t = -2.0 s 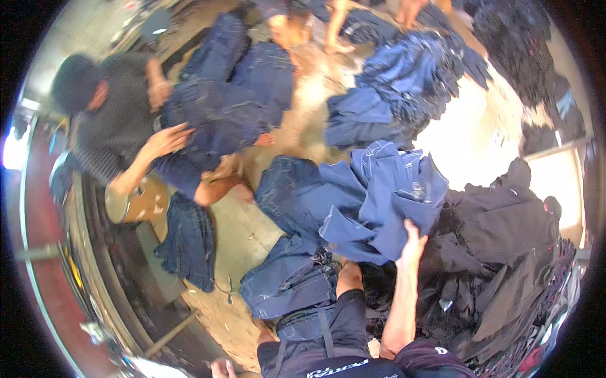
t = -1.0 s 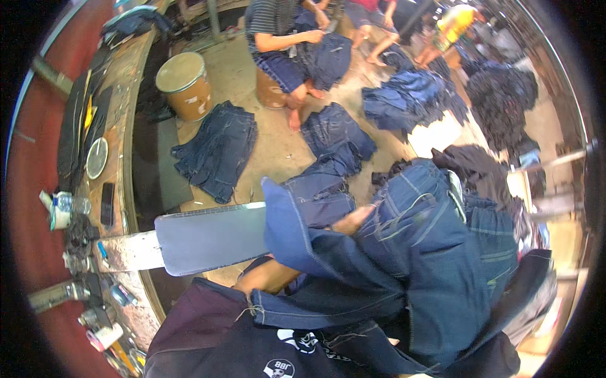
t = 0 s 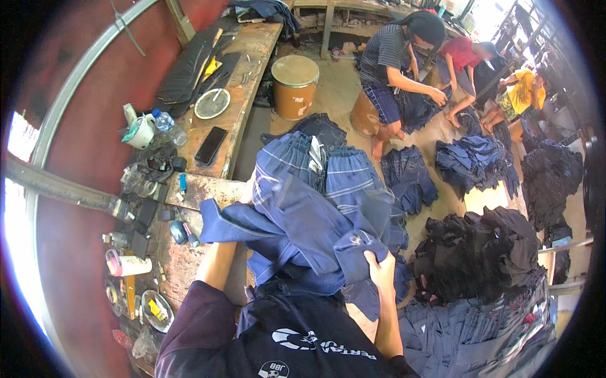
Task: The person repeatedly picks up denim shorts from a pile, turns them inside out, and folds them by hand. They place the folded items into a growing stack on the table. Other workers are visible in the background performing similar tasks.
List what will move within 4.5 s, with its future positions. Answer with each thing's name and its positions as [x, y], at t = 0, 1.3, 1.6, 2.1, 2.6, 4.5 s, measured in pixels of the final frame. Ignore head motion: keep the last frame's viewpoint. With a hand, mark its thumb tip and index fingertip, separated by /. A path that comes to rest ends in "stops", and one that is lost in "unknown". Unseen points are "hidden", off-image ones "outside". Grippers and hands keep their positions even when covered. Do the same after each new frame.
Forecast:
stack of blue denim pants: [312, 208] [298, 208] [303, 204] [307, 198] stops
small white cigarette: hidden hidden [161, 272] [161, 272] [170, 268] [323, 217]
left hand: [258, 175]/[263, 177] [229, 280]/[221, 276] [311, 233]/[304, 219] [323, 222]/[324, 209] [326, 235]/[326, 211] [310, 223]/[304, 220]
right hand: [365, 250]/[370, 245] [318, 230]/[322, 207] [305, 216]/[310, 198] [188, 202]/[188, 197] [177, 276]/[173, 270] [326, 221]/[325, 215]

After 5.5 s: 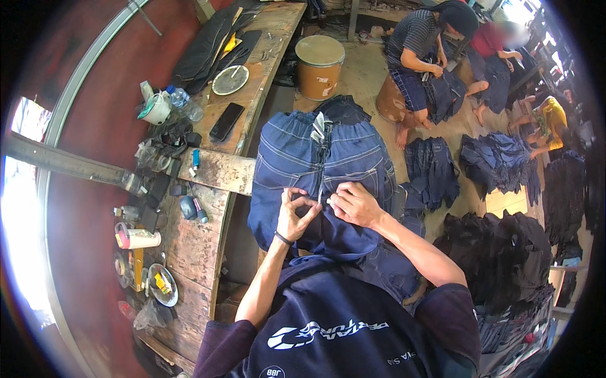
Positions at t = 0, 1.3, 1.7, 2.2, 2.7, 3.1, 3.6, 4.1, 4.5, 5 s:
small white cigarette: [329, 201] [189, 243] [177, 229] [177, 229] [177, 229] hidden hidden hidden hidden hidden
small bundle of denim pants: hidden hidden hidden hidden [406, 255] [498, 253] [424, 248] [407, 240] [415, 241] [429, 239]
left hand: [320, 209]/[315, 204] [332, 225]/[328, 204] [310, 204]/[305, 183] [305, 182]/[285, 156] [335, 276]/[361, 266] [478, 211]/[489, 241] [407, 258]/[412, 251] [406, 249]/[407, 251] [387, 236]/[390, 240] [416, 251]/[419, 240]
right hand: [334, 206]/[332, 199] [201, 243]/[190, 235] [297, 185]/[308, 166] [339, 202]/[363, 182] [448, 306]/[479, 267] [463, 316]/[488, 295] [404, 275]/[430, 271] [413, 270]/[405, 266] [443, 302]/[449, 291] [448, 265]/[455, 257]

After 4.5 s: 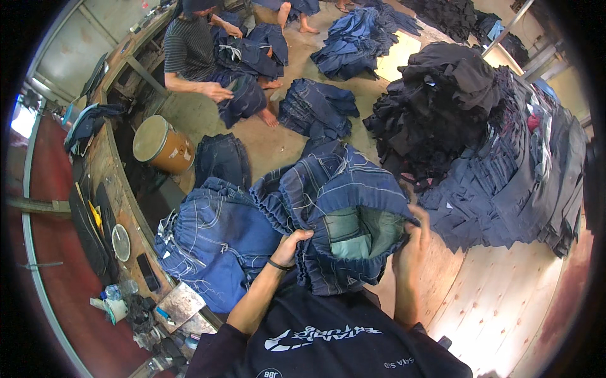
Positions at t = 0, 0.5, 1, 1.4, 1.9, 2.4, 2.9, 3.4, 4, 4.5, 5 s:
small bundle of denim pants: [327, 213] [329, 207] [329, 213] [336, 211] [338, 214] [351, 209] [358, 195] [380, 178] [314, 192] [311, 204] [319, 210]
blue denim pants: hidden hidden hidden hidden hidden hidden hidden hidden hidden [353, 214] [366, 223]
left hand: [305, 232]/[313, 229] [330, 226]/[327, 211] [324, 225]/[325, 213] [334, 227]/[334, 213] [329, 224]/[333, 217] [336, 215]/[337, 209] [298, 215]/[305, 214] [374, 194]/[390, 191] [317, 199]/[318, 189] [317, 205]/[316, 197] [335, 223]/[333, 214]
right hand: [408, 227]/[405, 211] [366, 212]/[371, 190] [364, 212]/[357, 210] [376, 216]/[380, 203] [370, 220]/[372, 211] [364, 221]/[377, 202] [465, 182]/[453, 177] [403, 202]/[401, 192] [346, 224]/[355, 194] [367, 192]/[366, 182] [383, 210]/[376, 197]

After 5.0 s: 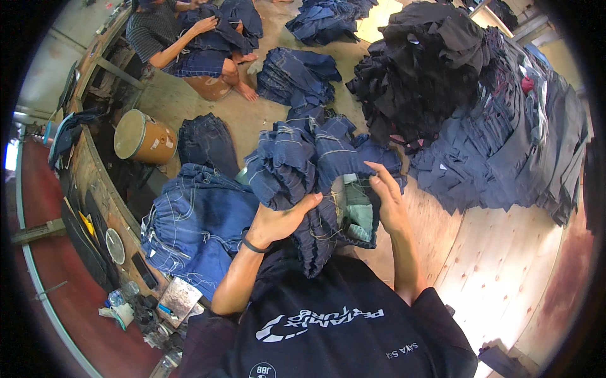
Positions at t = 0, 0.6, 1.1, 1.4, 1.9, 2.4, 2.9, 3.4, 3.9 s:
small bundle of denim pants: [298, 184] [285, 182] [249, 205] [240, 209] [233, 209] [259, 182] [262, 185] [265, 189] [249, 200]
blue denim pants: [352, 194] [339, 196] [394, 121] [354, 102] [330, 124] stops
blue denim pants: hidden hidden hidden hidden hidden [298, 188] [324, 184] [321, 175] [403, 161]
left hand: [317, 198]/[313, 187] [292, 192]/[287, 174] [211, 207]/[216, 199] [200, 218]/[201, 205] [217, 210]/[208, 199] [266, 183]/[247, 161] [303, 191]/[291, 183] [274, 186]/[269, 170] [227, 201]/[218, 186]
right hand: [370, 179]/[360, 165] [344, 190]/[345, 173] [413, 112]/[412, 104] [351, 109]/[350, 98] [263, 183]/[266, 140] [325, 147]/[309, 139] [351, 150]/[332, 157] [347, 152]/[350, 155] [428, 156]/[427, 144]

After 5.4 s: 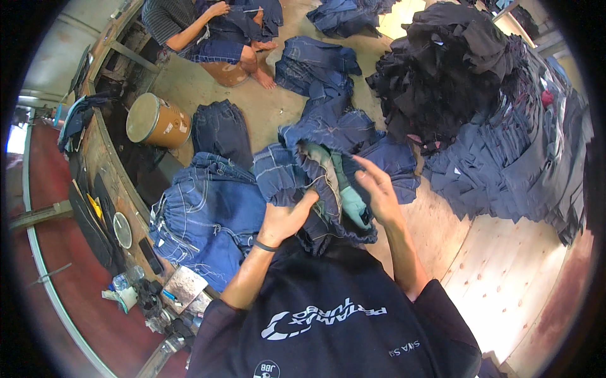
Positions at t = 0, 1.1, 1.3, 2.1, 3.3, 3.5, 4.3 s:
small bundle of denim pants: [289, 184] [293, 181] [293, 181] [315, 167] [280, 181] [291, 179] [321, 166]
blue denim pants: [341, 189] [412, 174] [412, 174] [412, 174] [412, 174] hidden hidden
blue denim pants: hidden hidden hidden [343, 183] [425, 163] [386, 176] [374, 184]
left hand: [310, 190]/[306, 178] [294, 175]/[289, 158] [308, 175]/[307, 161] [312, 186]/[291, 180] [266, 173]/[268, 171] [284, 172]/[287, 172] [316, 177]/[309, 159]
right hand: [354, 177]/[349, 158] [347, 180]/[352, 166] [320, 191]/[324, 156] [371, 159]/[362, 146] [447, 158]/[447, 148] [363, 181]/[369, 170] [358, 154]/[353, 137]

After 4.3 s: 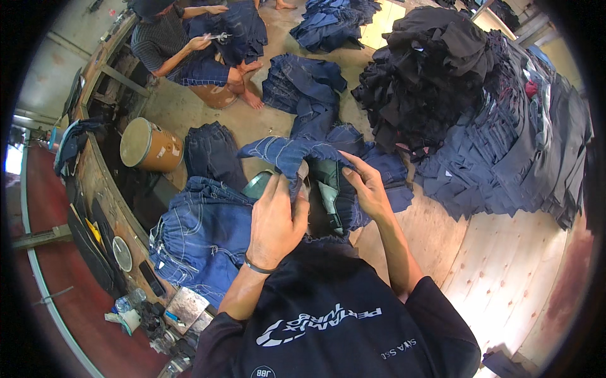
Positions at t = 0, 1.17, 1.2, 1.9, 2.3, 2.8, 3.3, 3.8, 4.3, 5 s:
small bundle of denim pants: [308, 184] [229, 223] [227, 224] [223, 232] [262, 243] [337, 166] [318, 177] [318, 189] [234, 223] [295, 178]
blue denim pants: hidden hidden hidden hidden hidden hidden [350, 189] [377, 162] [367, 115] [318, 132]
left hand: [303, 195]/[295, 179] [196, 249]/[162, 236] [197, 249]/[163, 237] [228, 269]/[206, 260] [274, 230]/[273, 210] [340, 166]/[340, 162] [334, 205]/[316, 209] [334, 178]/[319, 159] [197, 222]/[181, 206] [292, 174]/[288, 168]
right hand: [344, 170]/[337, 154] [323, 211]/[323, 203] [323, 209]/[323, 201] [255, 277]/[248, 265] [286, 276]/[299, 187] [369, 173]/[372, 130] [388, 169]/[370, 147] [415, 137]/[415, 131] [378, 102]/[377, 92] [314, 176]/[310, 151]

